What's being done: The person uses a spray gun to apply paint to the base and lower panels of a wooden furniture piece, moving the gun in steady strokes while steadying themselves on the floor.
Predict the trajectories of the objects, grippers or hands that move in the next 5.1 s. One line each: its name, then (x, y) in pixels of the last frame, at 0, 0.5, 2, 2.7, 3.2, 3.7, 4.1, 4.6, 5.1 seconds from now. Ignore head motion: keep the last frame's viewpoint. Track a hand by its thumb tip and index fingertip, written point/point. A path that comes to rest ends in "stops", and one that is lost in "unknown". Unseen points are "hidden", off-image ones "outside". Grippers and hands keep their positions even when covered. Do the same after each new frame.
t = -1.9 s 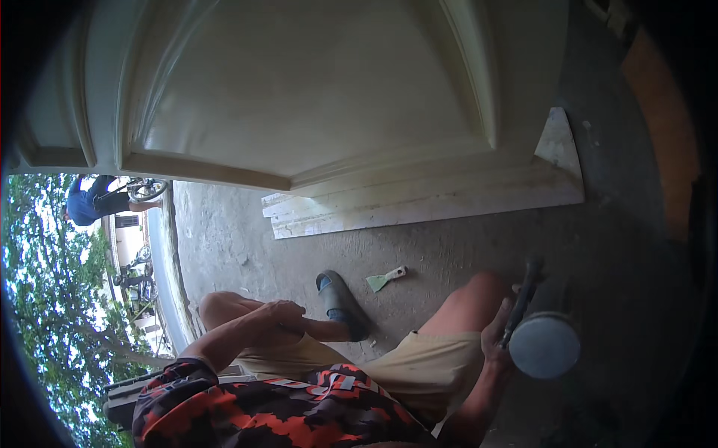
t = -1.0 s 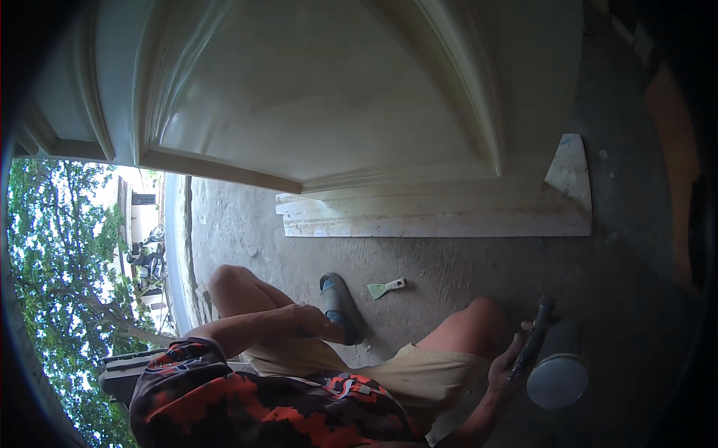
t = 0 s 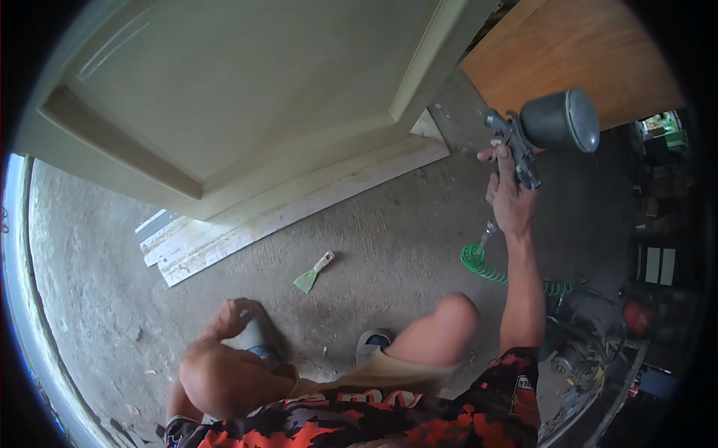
gray metal spray gun with paint cup: (530, 132) (468, 141) (223, 265) (228, 265) (234, 259) (399, 169) (493, 129) (387, 132) (200, 180)
green coiled air hose: (494, 273) (466, 284) (435, 314) (434, 315) (433, 304) (450, 305) (470, 294) (423, 294) (351, 330)
left hand: (251, 314)/(254, 311) (282, 327)/(275, 327) (210, 280)/(215, 275) (215, 279)/(219, 273) (217, 273)/(223, 265) (246, 285)/(247, 281) (281, 320)/(274, 319) stops
right hand: (498, 147)/(488, 143) (435, 155)/(424, 150) (237, 304)/(233, 288) (238, 304)/(239, 290) (242, 300)/(245, 286) (363, 194)/(360, 191) (458, 125)/(451, 127) (344, 151)/(347, 162) (182, 236)/(197, 224)

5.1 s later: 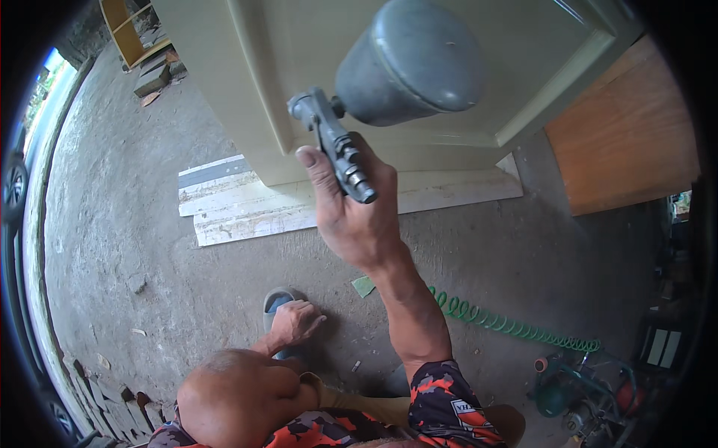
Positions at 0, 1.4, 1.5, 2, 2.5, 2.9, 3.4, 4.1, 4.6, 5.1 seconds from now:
gray metal spray gun with paint cup: (361, 99) (563, 163) (540, 152) (357, 124) (492, 144) (567, 161) (553, 163) (348, 146) (514, 154) (575, 171)
green coiled air hose: (499, 324) (538, 319) (532, 309) (502, 324) (524, 313) (540, 307) (531, 315) (501, 319) (528, 309) (541, 308)
right hand: (306, 153)/(319, 155) (534, 159)/(524, 175) (506, 157)/(499, 173) (308, 181)/(322, 183) (447, 164)/(442, 164) (537, 158)/(528, 168) (520, 163)/(510, 182) (312, 203)/(323, 202) (469, 165)/(466, 177) (545, 163)/(537, 169)

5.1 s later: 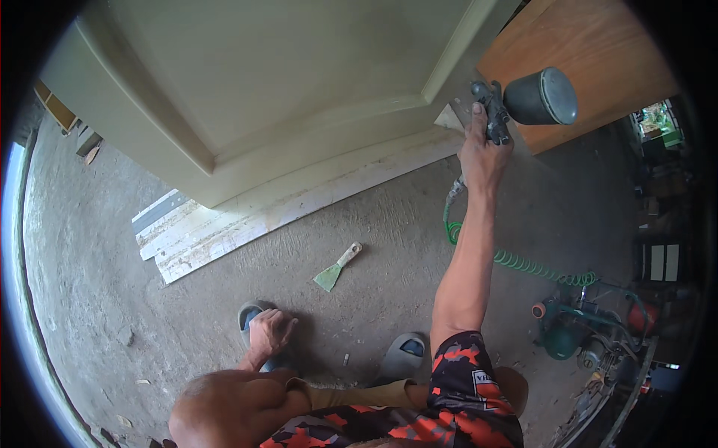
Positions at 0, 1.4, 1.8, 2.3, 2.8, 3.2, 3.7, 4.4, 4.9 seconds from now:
gray metal spray gun with paint cup: (512, 105) (313, 136) (461, 104) (506, 114) (375, 121) (245, 156) (361, 125) (501, 119) (385, 129)
green coiled air hose: (510, 260) (465, 279) (494, 267) (506, 264) (473, 276) (439, 292) (471, 275) (505, 264) (473, 276)
right hand: (474, 106)/(468, 115) (276, 186)/(292, 191) (421, 116)/(419, 132) (470, 109)/(462, 120) (325, 153)/(333, 159) (217, 213)/(233, 212) (320, 165)/(327, 172) (464, 116)/(458, 126) (341, 159)/(347, 169)

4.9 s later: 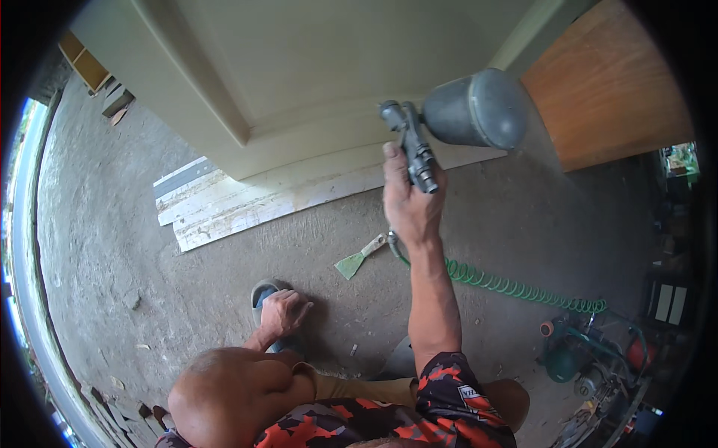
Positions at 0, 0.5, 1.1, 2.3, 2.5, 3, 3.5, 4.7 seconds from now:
gray metal spray gun with paint cup: (435, 123) (295, 134) (493, 120) (342, 130) (297, 140) (440, 124) (530, 130) (290, 153)
green coiled air hose: (503, 286) (484, 289) (521, 279) (486, 290) (480, 286) (507, 283) (525, 279) (479, 291)
right hand: (388, 147)/(391, 158) (264, 190)/(278, 191) (454, 129)/(452, 145) (299, 172)/(312, 179) (266, 191)/(277, 192) (396, 148)/(400, 157) (497, 128)/(490, 140) (266, 204)/(282, 203)

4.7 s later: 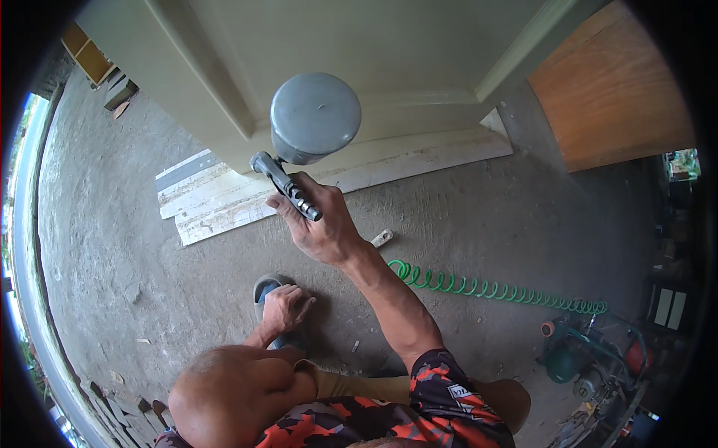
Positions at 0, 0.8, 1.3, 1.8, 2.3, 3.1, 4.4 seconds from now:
gray metal spray gun with paint cup: (296, 146) (525, 125) (514, 135) (359, 133) (362, 137) (536, 136) (380, 137)
green coiled air hose: (485, 289) (524, 276) (515, 277) (494, 292) (496, 292) (522, 279) (493, 289)
right hand: (271, 197)/(287, 197) (491, 127)/(485, 137) (479, 133)/(478, 134) (319, 171)/(327, 174) (323, 175)/(334, 182) (505, 132)/(500, 136) (342, 171)/(349, 179)

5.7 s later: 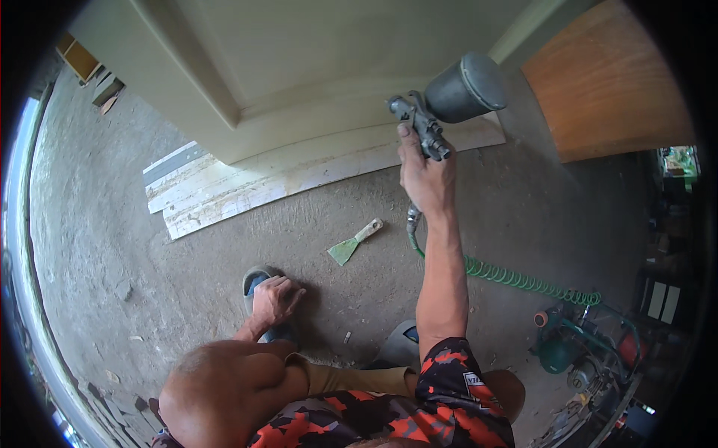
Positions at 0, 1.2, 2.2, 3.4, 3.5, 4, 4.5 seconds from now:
gray metal spray gun with paint cup: (438, 109) (463, 121) (481, 96) (380, 110) (421, 108) (511, 107) (485, 114)
green coiled air hose: (499, 274) (501, 278) (521, 272) (492, 273) (498, 270) (521, 274) (546, 286)
right hand: (401, 127)/(401, 139) (427, 131)/(425, 146) (454, 109)/(457, 133) (341, 145)/(346, 139) (384, 134)/(389, 136) (477, 120)/(482, 125) (462, 138)/(469, 144)

